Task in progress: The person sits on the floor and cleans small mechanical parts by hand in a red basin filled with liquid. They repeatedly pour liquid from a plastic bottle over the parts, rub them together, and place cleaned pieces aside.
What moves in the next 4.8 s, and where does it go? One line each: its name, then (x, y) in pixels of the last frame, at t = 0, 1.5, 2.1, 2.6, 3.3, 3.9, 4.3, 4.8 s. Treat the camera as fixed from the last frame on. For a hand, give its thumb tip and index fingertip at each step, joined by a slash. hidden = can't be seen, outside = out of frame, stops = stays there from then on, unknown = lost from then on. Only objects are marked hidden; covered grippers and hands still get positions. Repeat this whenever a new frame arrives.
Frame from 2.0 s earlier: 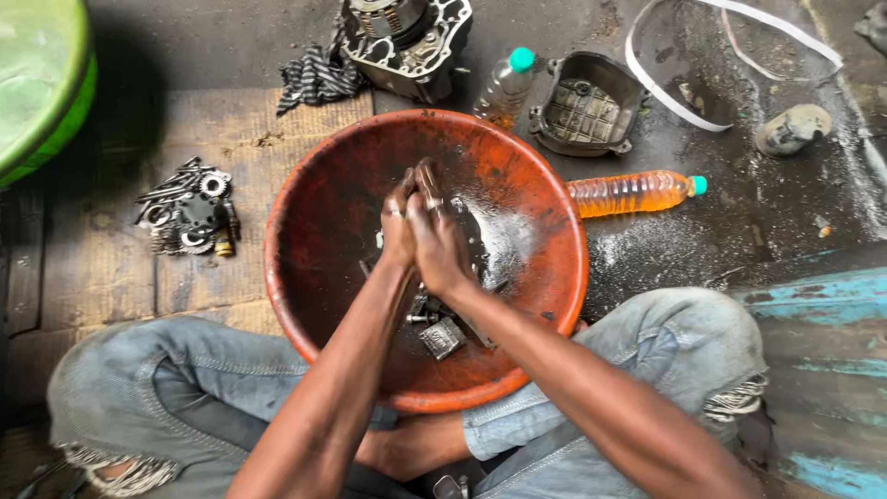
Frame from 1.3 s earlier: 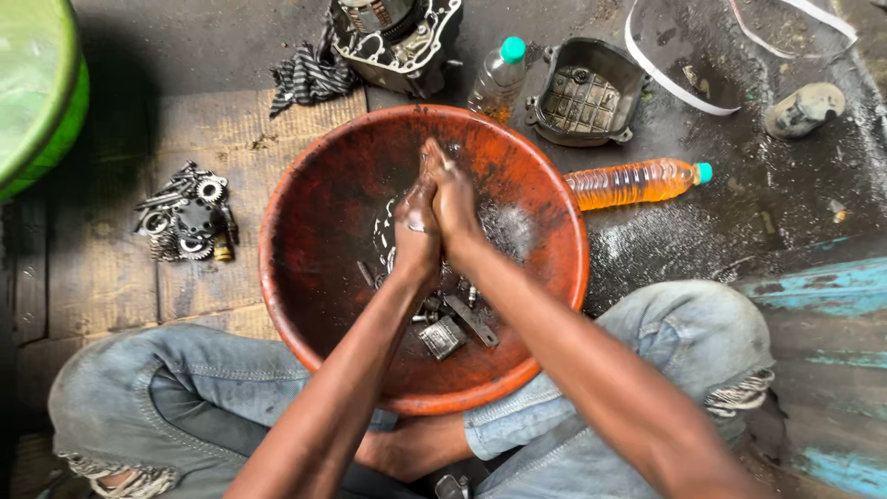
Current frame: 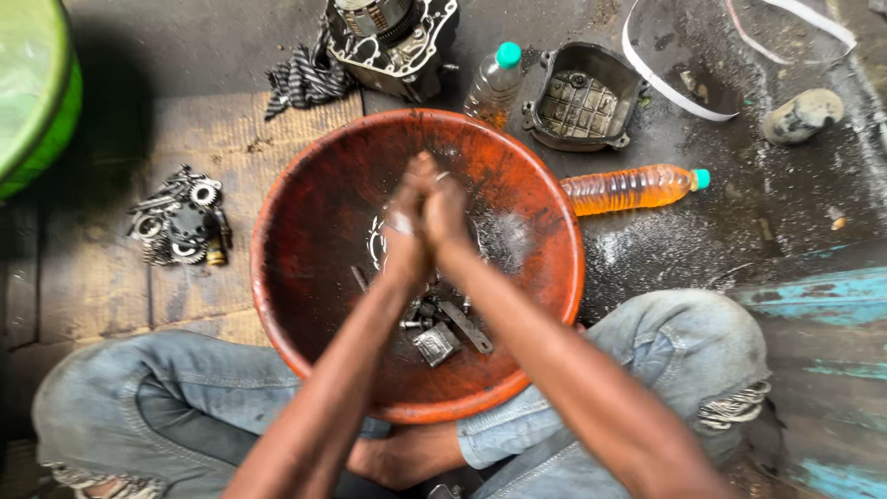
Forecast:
handful of small metal bolts: hidden hidden hidden hidden (395, 233) (333, 230) (336, 231) (343, 226)
left hand: (407, 172)/(416, 153) (403, 178)/(413, 181) (400, 162)/(417, 153) (407, 163)/(420, 156) (384, 206)/(402, 191) (334, 204)/(340, 207) (332, 202)/(339, 208) (324, 194)/(360, 193)
right hand: (424, 173)/(410, 183) (420, 182)/(399, 187) (424, 176)/(407, 170) (426, 175)/(409, 170) (444, 146)/(422, 144) (466, 215)/(447, 208) (492, 153)/(483, 145) (512, 51)/(496, 80)

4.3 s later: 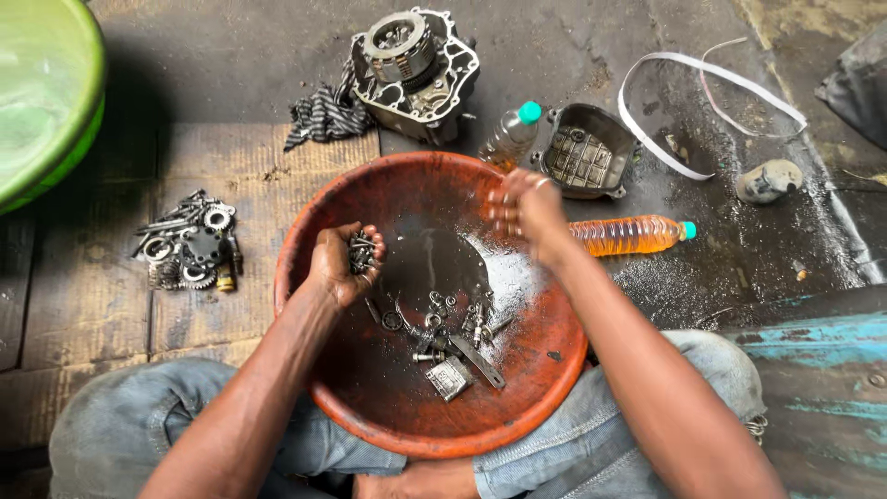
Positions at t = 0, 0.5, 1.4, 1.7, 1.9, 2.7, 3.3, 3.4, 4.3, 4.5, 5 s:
mostly empty clear plastic bottle with teal cap: (510, 139) (518, 136) (491, 183) (493, 184) (497, 178) (494, 179) (496, 172) (496, 179) (507, 175) stops
handful of small metal bolts: (362, 252) (376, 247) (383, 258) (382, 256) (381, 254) (387, 260) (372, 250) (362, 247) (366, 245) (372, 250) (371, 258)
left hand: (359, 225)/(367, 231) (360, 216)/(395, 217) (372, 224)/(406, 225) (377, 230)/(404, 223) (375, 231)/(401, 224) (381, 240)/(405, 235) (368, 225)/(381, 225) (363, 219)/(380, 217) (360, 220)/(386, 212) (363, 219)/(389, 217) (358, 220)/(379, 235)
right hand: (513, 188)/(503, 180) (534, 101)/(514, 124) (470, 208)/(485, 162) (475, 207)/(492, 160) (474, 205)/(490, 167) (462, 218)/(477, 176) (465, 207)/(488, 158) (466, 210)/(490, 156) (481, 198)/(510, 143) (485, 195)/(507, 152) (479, 193)/(501, 145)

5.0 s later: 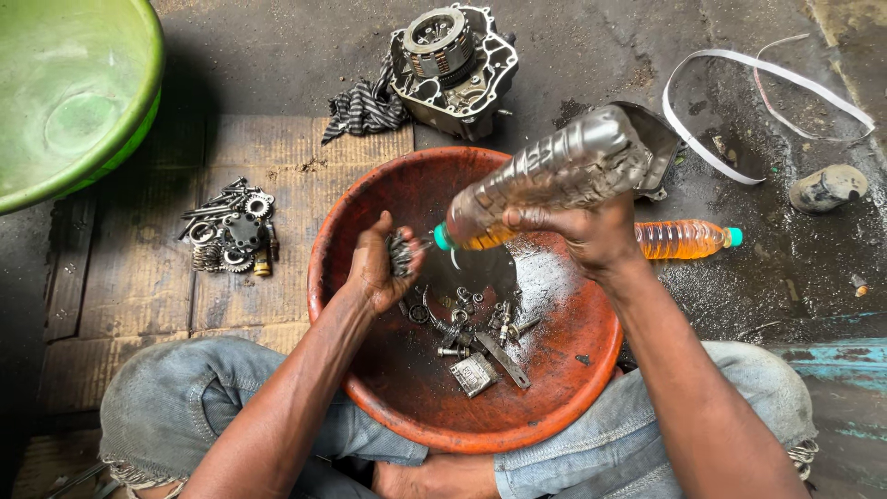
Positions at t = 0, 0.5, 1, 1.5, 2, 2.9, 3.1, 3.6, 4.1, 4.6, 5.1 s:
mostly empty clear plastic bottle with teal cap: (543, 180) (543, 184) (541, 176) (552, 172) (548, 178) (569, 137) (567, 109) (548, 128) stops
handful of small metal bolts: (399, 255) (394, 252) (409, 250) (409, 249) (411, 251) (447, 201) (430, 215) (436, 247) (449, 281) (458, 285) (458, 285)
left hand: (389, 217)/(409, 232) (397, 221)/(408, 227) (398, 220)/(417, 231) (396, 223)/(424, 227) (401, 227)/(422, 231) (449, 166)/(462, 188) (429, 176)/(452, 196) (429, 210)/(459, 221) (432, 222)/(477, 250) (449, 245)/(478, 258) (445, 239)/(476, 260)
right hand: (516, 194)/(541, 144) (522, 197)/(543, 161) (507, 207)/(532, 162) (514, 203)/(536, 159) (509, 215)/(529, 166) (589, 107)/(569, 118) (582, 96)/(551, 105) (582, 128)/(564, 129) (459, 283)/(446, 268) (484, 272)/(476, 264) (480, 273)/(488, 254)

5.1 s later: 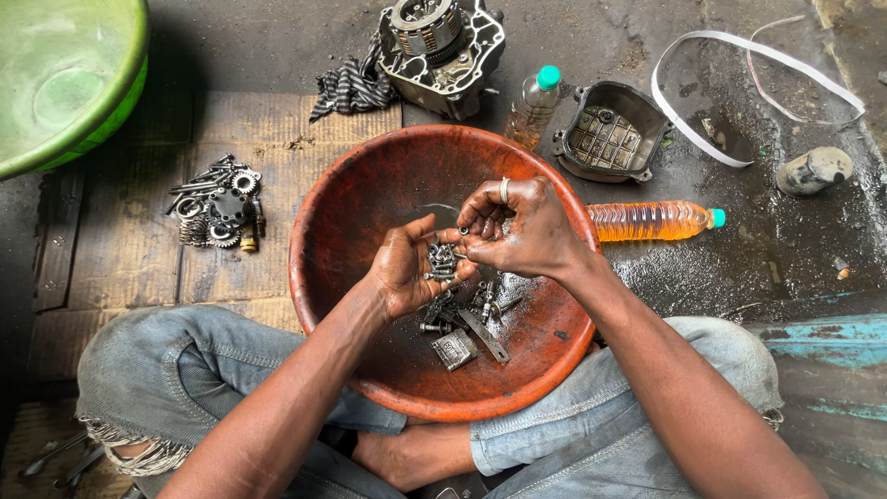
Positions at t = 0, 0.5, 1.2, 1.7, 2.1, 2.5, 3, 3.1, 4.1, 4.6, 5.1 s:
left hand: (430, 216)/(460, 237) (434, 218)/(464, 232) (463, 141)/(443, 179) (479, 180)/(464, 196) (305, 141)/(303, 163) (195, 134)/(206, 147) (218, 143)/(220, 153) (219, 145)/(221, 153) (411, 268)/(411, 260) (412, 258)/(409, 251) (415, 260)/(411, 253)
right hand: (458, 244)/(467, 226) (454, 241)/(461, 223) (490, 255)/(486, 229) (496, 253)/(492, 226) (490, 258)/(488, 232) (487, 260)/(485, 236) (483, 249)/(483, 232) (485, 250)/(484, 233) (486, 261)/(482, 263) (481, 299)/(485, 288) (479, 257)/(484, 268)

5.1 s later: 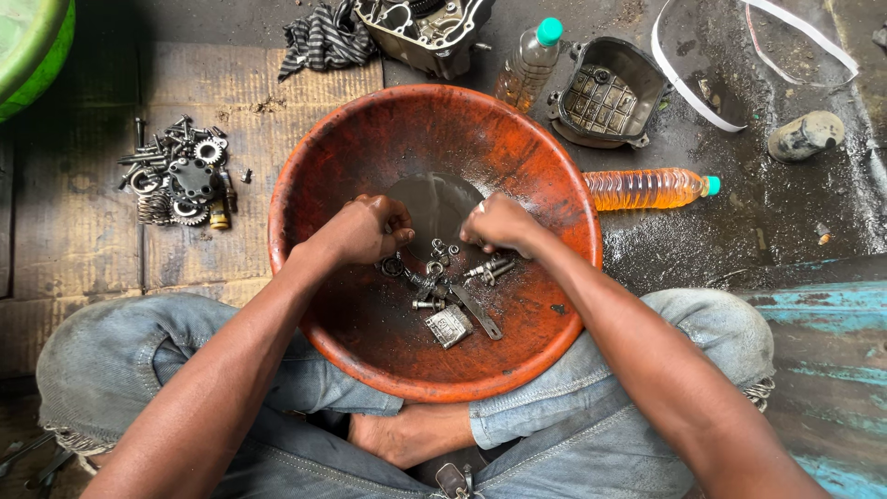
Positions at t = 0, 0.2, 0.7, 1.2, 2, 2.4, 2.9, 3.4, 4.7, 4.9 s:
handful of metal nuts and washers: (441, 255) (441, 255) (441, 255) hidden hidden hidden (390, 211) (407, 214) (369, 202) hidden
left hand: (408, 236)/(402, 228) (427, 242)/(417, 234) (436, 243)/(428, 238) (452, 240)/(438, 215) (386, 180)/(392, 188) (389, 239)/(383, 218) (391, 192)/(396, 189) (402, 191)/(430, 192) (365, 179)/(386, 178) (405, 180)/(423, 183)
right hand: (471, 230)/(477, 242) (460, 225)/(459, 228) (468, 249)/(455, 247) (491, 238)/(489, 237) (445, 249)/(451, 240) (458, 255)/(452, 248) (446, 265)/(426, 252) (426, 217)/(412, 195) (378, 172)/(393, 183) (406, 172)/(406, 176)

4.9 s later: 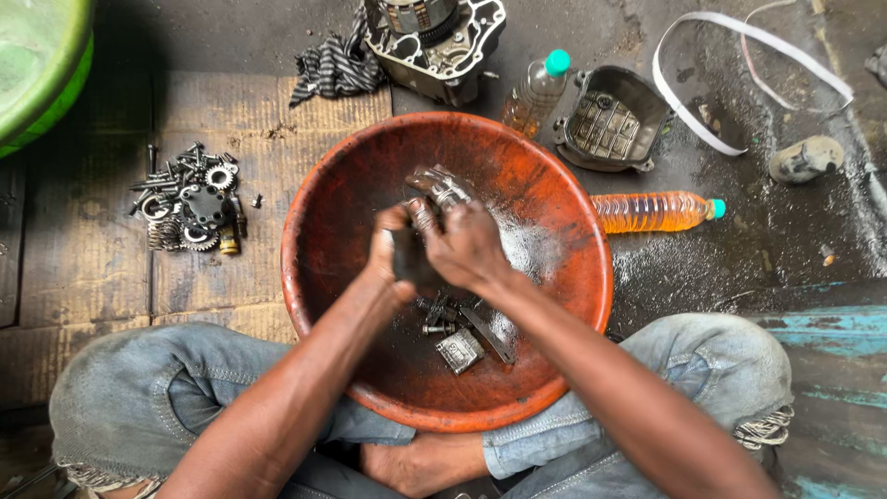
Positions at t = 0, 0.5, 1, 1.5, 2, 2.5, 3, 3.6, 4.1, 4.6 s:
handful of metal nuts and washers: hidden hidden hidden hidden hidden (411, 210) hidden hidden (396, 221) (406, 228)
left hand: (412, 206)/(430, 209) (418, 202)/(433, 209) (419, 194)/(431, 178) (424, 187)/(422, 167) (410, 184)/(423, 178) (398, 181)/(419, 169) (416, 190)/(427, 180) (415, 206)/(439, 193) (384, 191)/(414, 179) (392, 196)/(409, 194)
right hand: (418, 202)/(416, 204) (429, 200)/(415, 210) (444, 191)/(421, 197) (440, 185)/(417, 194) (423, 187)/(409, 200) (435, 181)/(414, 180) (436, 187)/(409, 196) (443, 174)/(429, 164) (452, 195)/(462, 202) (390, 196)/(389, 213)

